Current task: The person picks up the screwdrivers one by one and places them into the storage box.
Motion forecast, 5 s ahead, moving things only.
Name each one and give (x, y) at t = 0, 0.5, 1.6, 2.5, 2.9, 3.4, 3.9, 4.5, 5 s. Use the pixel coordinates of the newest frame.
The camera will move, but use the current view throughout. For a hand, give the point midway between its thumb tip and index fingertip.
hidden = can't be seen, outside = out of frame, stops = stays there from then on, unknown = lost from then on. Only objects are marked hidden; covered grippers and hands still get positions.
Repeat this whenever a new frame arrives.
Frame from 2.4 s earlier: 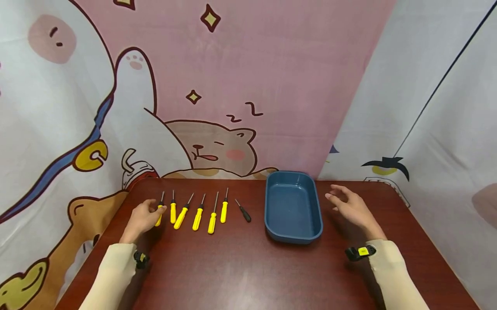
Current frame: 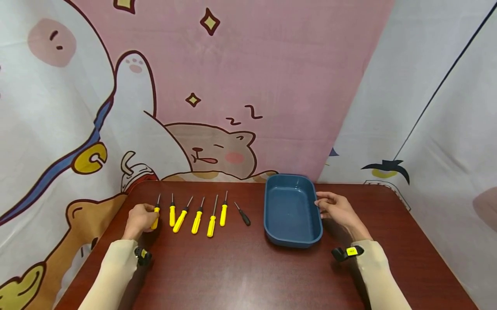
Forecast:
small yellow-handled screwdriver: (157, 210) (161, 208) (169, 205) (181, 205) (188, 204) (195, 204) (200, 203) (209, 202) (218, 201)
left hand: (160, 214) (163, 211) (173, 208) (184, 206) (191, 207) (199, 206) (204, 204) (213, 203) (222, 203)

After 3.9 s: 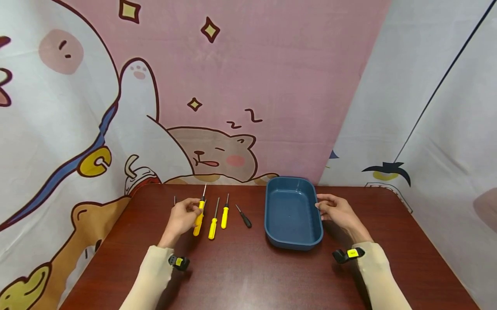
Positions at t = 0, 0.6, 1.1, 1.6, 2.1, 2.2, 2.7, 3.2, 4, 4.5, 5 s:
small yellow-handled screwdriver: (202, 205) (210, 204) (219, 203) (228, 204) (236, 203) (239, 202) (249, 200) (261, 197) (278, 195) (289, 195) (296, 198)
left hand: (206, 206) (214, 205) (223, 205) (232, 206) (241, 205) (244, 204) (255, 201) (267, 199) (285, 196) (296, 197) (303, 203)

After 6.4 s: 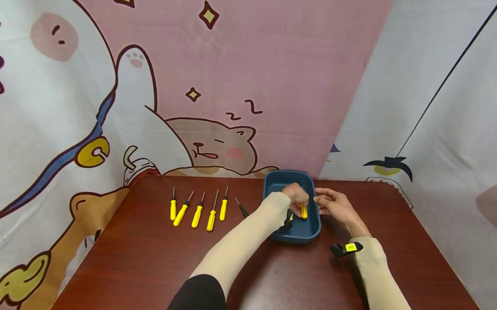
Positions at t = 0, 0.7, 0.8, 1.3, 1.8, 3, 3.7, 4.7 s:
left hand: (312, 206) (312, 207) (312, 207) (313, 207) (316, 205) (319, 198) (313, 191) unknown

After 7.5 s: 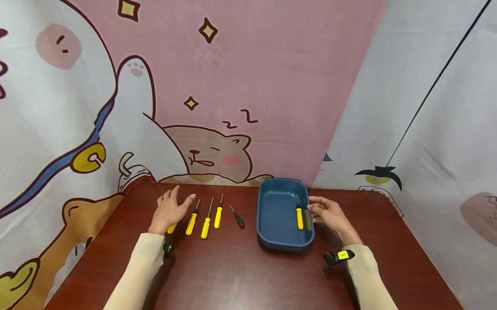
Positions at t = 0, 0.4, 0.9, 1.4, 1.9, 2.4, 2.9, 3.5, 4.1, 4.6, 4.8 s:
small yellow-handled screwdriver: (168, 211) (168, 211) (168, 211) (168, 211) (167, 211) (167, 211) (166, 209) (171, 206) (178, 204) (186, 202) (190, 200)
left hand: (190, 191) (180, 196) (174, 205) (174, 209) (173, 213) (172, 211) (170, 208) (176, 206) (183, 202) (192, 199) (196, 198)

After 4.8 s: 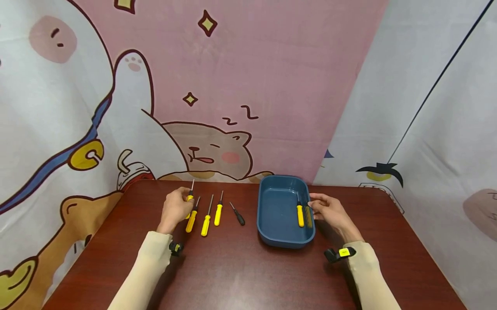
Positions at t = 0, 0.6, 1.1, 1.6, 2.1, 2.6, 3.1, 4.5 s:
small yellow-handled screwdriver: (190, 198) (201, 198) (210, 199) (218, 198) (227, 198) (235, 199) (246, 200) (272, 202)
left hand: (196, 196) (208, 196) (217, 197) (225, 197) (235, 196) (244, 196) (254, 197) (281, 199)

